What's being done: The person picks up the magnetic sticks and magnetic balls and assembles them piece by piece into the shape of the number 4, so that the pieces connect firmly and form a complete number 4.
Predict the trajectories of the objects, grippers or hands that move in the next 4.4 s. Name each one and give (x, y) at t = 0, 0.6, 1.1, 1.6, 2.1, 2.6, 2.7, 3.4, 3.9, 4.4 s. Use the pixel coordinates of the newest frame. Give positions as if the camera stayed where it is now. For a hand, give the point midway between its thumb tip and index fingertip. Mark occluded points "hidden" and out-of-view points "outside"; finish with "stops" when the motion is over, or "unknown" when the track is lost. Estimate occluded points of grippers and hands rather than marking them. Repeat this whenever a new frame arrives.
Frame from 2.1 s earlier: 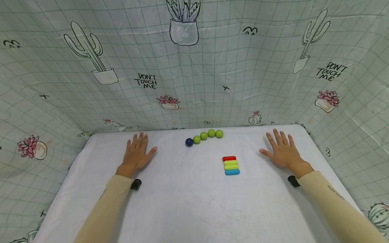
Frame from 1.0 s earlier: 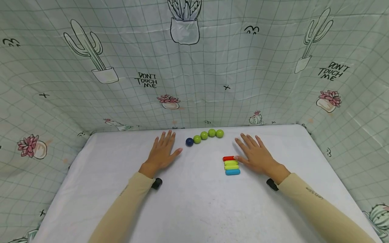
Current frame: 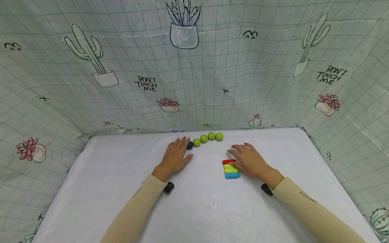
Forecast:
dark blue magnetic ball: (190, 145) (190, 147) (190, 152) (190, 156) (189, 159) (188, 161) (189, 161) (189, 162) (188, 163) (186, 163)
red magnetic stick: (229, 161) (229, 161) (227, 160) (223, 158) (212, 158) (204, 160) (203, 160) (200, 162) (199, 162) (197, 162)
left hand: (192, 146) (194, 148) (194, 151) (194, 155) (193, 159) (193, 161) (193, 161) (193, 162) (192, 163) (190, 163)
right hand: (231, 157) (230, 159) (229, 159) (225, 158) (213, 159) (205, 161) (204, 161) (201, 162) (200, 162) (212, 147)

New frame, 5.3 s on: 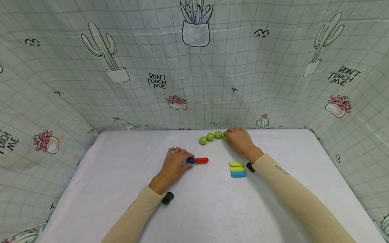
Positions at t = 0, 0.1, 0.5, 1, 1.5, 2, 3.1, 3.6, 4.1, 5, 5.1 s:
red magnetic stick: (201, 160) (201, 160) (201, 160) (201, 160) (201, 160) (202, 160) (199, 164) (196, 165) (198, 168) (194, 161) (193, 161)
green magnetic ball: (225, 138) (226, 138) (228, 142) (221, 154) (214, 159) (214, 160) (209, 169) (203, 174) (204, 175) (202, 173) (201, 174)
left hand: (195, 161) (195, 161) (195, 160) (195, 160) (196, 160) (196, 161) (193, 160) (194, 159) (204, 168) (204, 173) (203, 173)
right hand: (227, 138) (227, 139) (228, 143) (221, 155) (214, 159) (213, 160) (209, 168) (205, 172) (217, 166) (237, 162) (237, 162)

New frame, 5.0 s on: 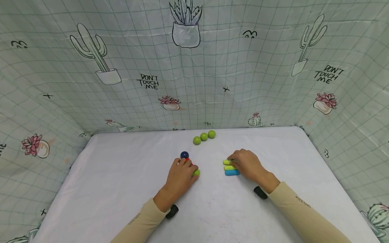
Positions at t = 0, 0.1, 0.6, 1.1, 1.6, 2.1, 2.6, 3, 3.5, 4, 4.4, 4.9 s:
green magnetic ball: (211, 134) (211, 134) (211, 134) (211, 134) (211, 134) (211, 134) (211, 134) (211, 134) (211, 134) (211, 134) (213, 138) (213, 146)
yellow-green magnetic stick: (228, 162) (228, 162) (228, 161) (223, 160) (208, 170) (201, 172) stops
right hand: (231, 161) (231, 161) (230, 160) (225, 160) (211, 169) (203, 171) (201, 171) (203, 166) (211, 142) (212, 137) (214, 137) (214, 146)

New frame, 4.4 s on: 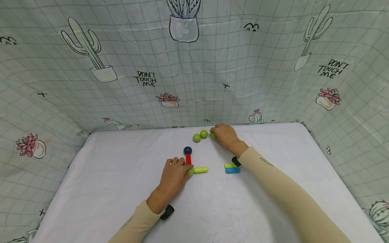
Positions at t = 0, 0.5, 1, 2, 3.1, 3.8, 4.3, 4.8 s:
green magnetic ball: (213, 135) (213, 144) (213, 156) (213, 169) stops
right hand: (214, 134) (214, 144) (214, 157) (214, 169) (216, 168) (230, 164) stops

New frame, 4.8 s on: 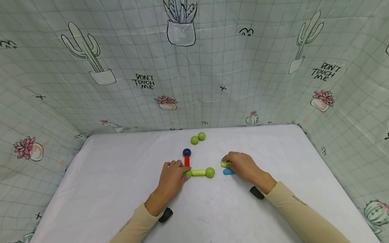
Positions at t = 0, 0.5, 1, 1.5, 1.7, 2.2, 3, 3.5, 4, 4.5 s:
yellow-green magnetic stick: (226, 164) (222, 159) (217, 158) (213, 158) (212, 158) (210, 159) stops
right hand: (225, 163) (221, 158) (216, 156) (213, 153) (213, 153) (211, 154) (211, 155) (211, 156) (212, 155) (213, 147)

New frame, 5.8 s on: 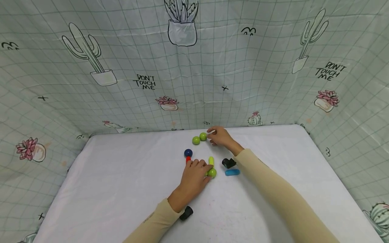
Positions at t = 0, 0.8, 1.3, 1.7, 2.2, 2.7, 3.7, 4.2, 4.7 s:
green magnetic ball: (204, 136) (202, 138) (210, 141) (212, 149) (211, 152) stops
light blue magnetic stick: (232, 172) (232, 172) (232, 172) (232, 172) (232, 172) (232, 172) (232, 172) (231, 171) (226, 183)
right hand: (208, 134) (204, 136) (211, 140) (214, 147) (213, 150) (211, 150) (227, 168) (228, 171) (224, 177)

